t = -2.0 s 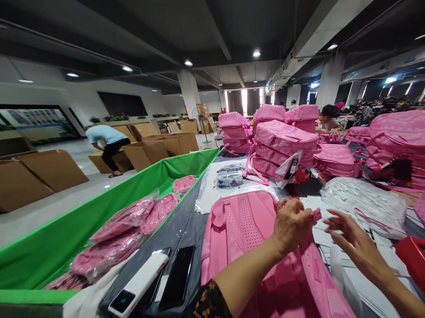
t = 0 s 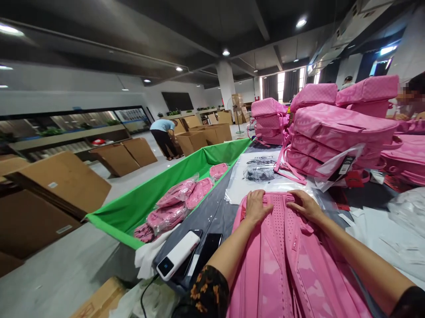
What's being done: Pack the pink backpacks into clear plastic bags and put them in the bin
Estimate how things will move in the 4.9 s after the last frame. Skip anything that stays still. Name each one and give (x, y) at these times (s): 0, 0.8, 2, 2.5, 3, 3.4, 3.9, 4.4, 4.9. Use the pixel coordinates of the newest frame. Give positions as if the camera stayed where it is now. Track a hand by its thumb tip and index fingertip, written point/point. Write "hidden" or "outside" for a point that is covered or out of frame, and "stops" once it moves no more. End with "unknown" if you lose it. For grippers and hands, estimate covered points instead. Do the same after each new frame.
pink backpack: (286, 261) (296, 294) (284, 256) (279, 248) (280, 248) (283, 278) (282, 265) (281, 273) (289, 294)
left hand: (270, 204)/(265, 194) (271, 214)/(271, 214) (290, 234)/(283, 213) (291, 237)/(288, 214) (290, 237)/(286, 214) (280, 218)/(280, 207) outside/(294, 317) (281, 256)/(284, 255) outside/(293, 269)
right hand: (287, 202)/(286, 195) (294, 220)/(296, 218) (272, 202)/(267, 201) (261, 210)/(253, 206) (259, 200)/(259, 202) (277, 243)/(271, 232) (280, 239)/(276, 227) outside (280, 251)/(274, 248)

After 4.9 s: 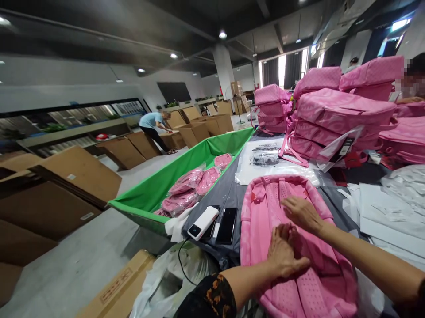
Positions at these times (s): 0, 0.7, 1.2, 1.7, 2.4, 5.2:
pink backpack: (296, 243) (276, 202) (270, 200) (283, 209) (283, 209) hidden
clear plastic bag: (267, 158) (267, 158) (265, 158) (255, 161) (261, 205) hidden
left hand: (308, 261)/(297, 230) (291, 210)/(284, 194) (288, 207)/(282, 192) (291, 186)/(291, 183) (269, 234)/(269, 247) unknown
right hand: (287, 216)/(282, 215) (267, 172)/(269, 172) (272, 158)/(272, 162) (272, 165)/(277, 168) (276, 169)/(279, 177) unknown

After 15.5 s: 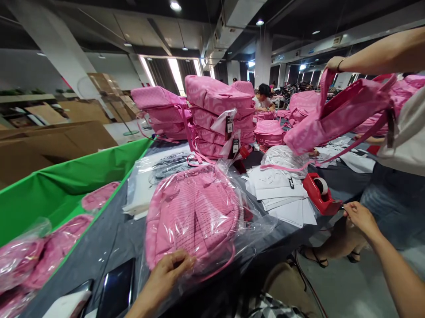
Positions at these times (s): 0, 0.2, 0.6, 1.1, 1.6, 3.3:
left hand: (198, 256)/(181, 273) (198, 255)/(180, 273) (196, 256)/(187, 271) (197, 259)/(184, 274) (198, 253)/(186, 272) (176, 261)/(164, 276)
right hand: (339, 203)/(344, 207) (320, 207)/(328, 219) (230, 256)/(242, 253) (220, 234)/(221, 225) (222, 245)/(226, 236) (339, 200)/(345, 214)

